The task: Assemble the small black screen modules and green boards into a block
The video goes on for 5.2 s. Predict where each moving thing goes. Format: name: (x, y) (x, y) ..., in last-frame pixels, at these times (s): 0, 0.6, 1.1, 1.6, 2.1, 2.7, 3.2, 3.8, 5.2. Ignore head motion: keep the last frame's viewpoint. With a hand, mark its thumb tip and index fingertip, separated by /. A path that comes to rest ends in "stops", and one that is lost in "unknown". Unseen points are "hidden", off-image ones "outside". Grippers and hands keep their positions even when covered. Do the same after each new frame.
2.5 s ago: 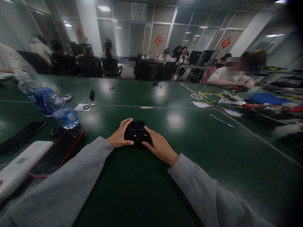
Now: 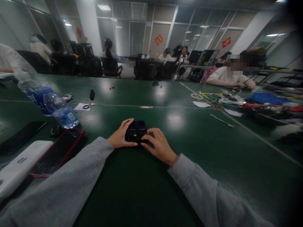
black plastic module cover: (142, 131) (142, 131) (142, 131) (142, 131) (142, 130) (142, 130) (142, 130) (143, 129) (148, 130)
right hand: (144, 144)/(143, 138) (145, 141)/(143, 138) (146, 141)/(143, 138) (145, 141)/(142, 138) (146, 141)/(143, 137) (145, 141)/(143, 138) (146, 140)/(144, 137) (146, 140)/(145, 137) (146, 139)/(150, 133)

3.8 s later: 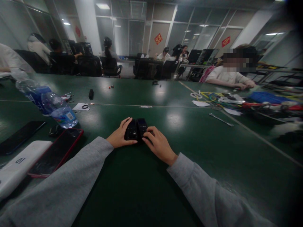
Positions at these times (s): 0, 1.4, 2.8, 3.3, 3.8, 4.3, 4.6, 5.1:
right hand: (145, 139)/(144, 136) (145, 138)/(149, 132) (143, 140)/(145, 124) stops

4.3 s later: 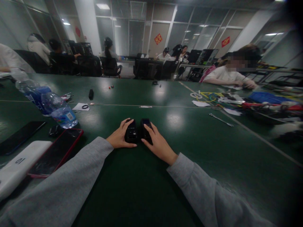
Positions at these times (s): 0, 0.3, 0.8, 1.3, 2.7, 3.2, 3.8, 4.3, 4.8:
black plastic module cover: (131, 131) (131, 131) (131, 131) (131, 131) (131, 131) (121, 128) (120, 132) (120, 132) (124, 130)
black plastic module cover: (146, 129) (146, 129) (146, 129) (146, 129) (156, 126) (156, 126) (155, 127) (148, 129) (150, 128)
left hand: (134, 147)/(134, 120) (134, 148)/(134, 120) (134, 146)/(134, 120) (134, 145)/(134, 120) (135, 146)/(135, 120) (128, 141)/(122, 116) (124, 146)/(123, 122) (125, 143)/(122, 121) (128, 141)/(126, 120)
right hand: (143, 140)/(145, 124) (144, 141)/(146, 124) (144, 141)/(146, 124) (144, 141)/(146, 124) (155, 131)/(158, 120) (154, 132)/(157, 120) (153, 133)/(156, 121) (144, 138)/(148, 123) (144, 139)/(149, 122)

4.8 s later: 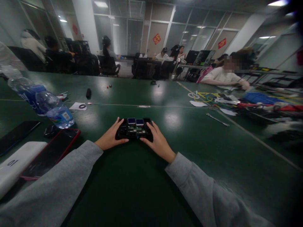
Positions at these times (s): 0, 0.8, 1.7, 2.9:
black plastic module cover: (148, 128) (148, 128) (149, 128) (156, 126)
left hand: (126, 141)/(124, 119) (134, 141)/(135, 120) (133, 139)/(137, 129) (123, 124)/(124, 120)
right hand: (142, 139)/(148, 122) (143, 138)/(147, 123) (143, 136)/(147, 123) (155, 131)/(158, 123)

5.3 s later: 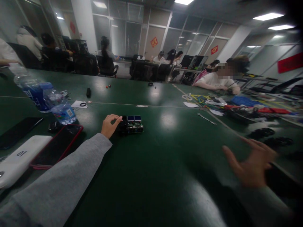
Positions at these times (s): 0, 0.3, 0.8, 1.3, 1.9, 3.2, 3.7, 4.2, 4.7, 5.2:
black plastic module cover: hidden hidden hidden hidden hidden hidden hidden (218, 151) (126, 152) (128, 152)
green circuit board with small screen: (138, 124) (138, 124) (142, 122) (142, 123) (146, 121) hidden hidden (217, 148) (126, 151) (127, 151)
left hand: (121, 118)/(121, 121) (120, 116)/(121, 121) (121, 116)/(122, 121) (122, 117)/(123, 122) (122, 117)/(123, 122) (121, 117)/(122, 122) (121, 117)/(122, 122) (121, 117)/(122, 122) (121, 117)/(123, 122) (120, 117)/(120, 115)

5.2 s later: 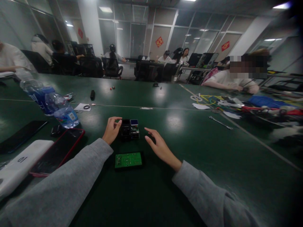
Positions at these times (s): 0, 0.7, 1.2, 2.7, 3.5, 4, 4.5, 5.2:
left hand: (121, 121)/(122, 119) (126, 125)/(125, 120) (129, 128)/(128, 122) (130, 129)/(130, 126) (130, 129)/(130, 126) (129, 128)/(130, 125) (127, 126)/(130, 124) (127, 126)/(131, 124)
right hand: (147, 137)/(145, 128) (138, 140)/(136, 130) stops

